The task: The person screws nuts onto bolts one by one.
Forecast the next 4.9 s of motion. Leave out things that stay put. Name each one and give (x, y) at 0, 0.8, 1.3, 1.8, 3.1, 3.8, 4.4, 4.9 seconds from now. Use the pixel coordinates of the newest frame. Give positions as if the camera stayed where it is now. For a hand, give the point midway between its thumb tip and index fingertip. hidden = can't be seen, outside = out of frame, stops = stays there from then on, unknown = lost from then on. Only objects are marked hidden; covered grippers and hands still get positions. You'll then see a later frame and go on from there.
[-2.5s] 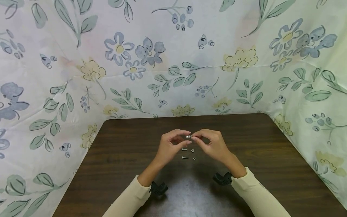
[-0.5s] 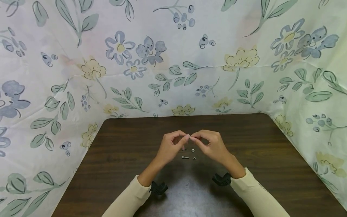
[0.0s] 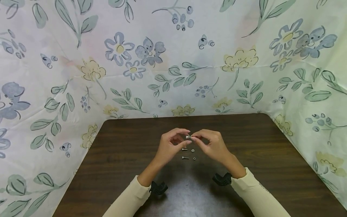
short silver bolt: (188, 137) (188, 137) (189, 137) (185, 136) (165, 156) stops
silver hex nut: (188, 137) (188, 137) (186, 137) (184, 136) (164, 156) stops
left hand: (188, 138) (189, 138) (189, 139) (185, 139) (165, 159) (165, 159) (168, 151) (179, 155)
right hand: (191, 139) (191, 139) (190, 140) (187, 140) (166, 159) (166, 159) (179, 148) (193, 151)

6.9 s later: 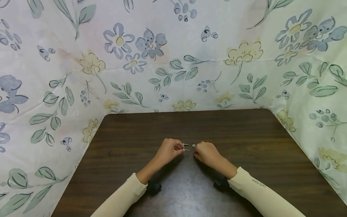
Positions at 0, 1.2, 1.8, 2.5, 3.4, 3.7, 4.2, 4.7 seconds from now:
long silver bolt: (186, 150) (186, 132) (185, 130) (185, 130) (188, 133) stops
left hand: (184, 151) (182, 133) (182, 131) (182, 130) (184, 133) stops
right hand: (196, 157) (192, 132) (190, 131) (189, 132) (194, 136) (197, 132) (189, 134) (192, 139)

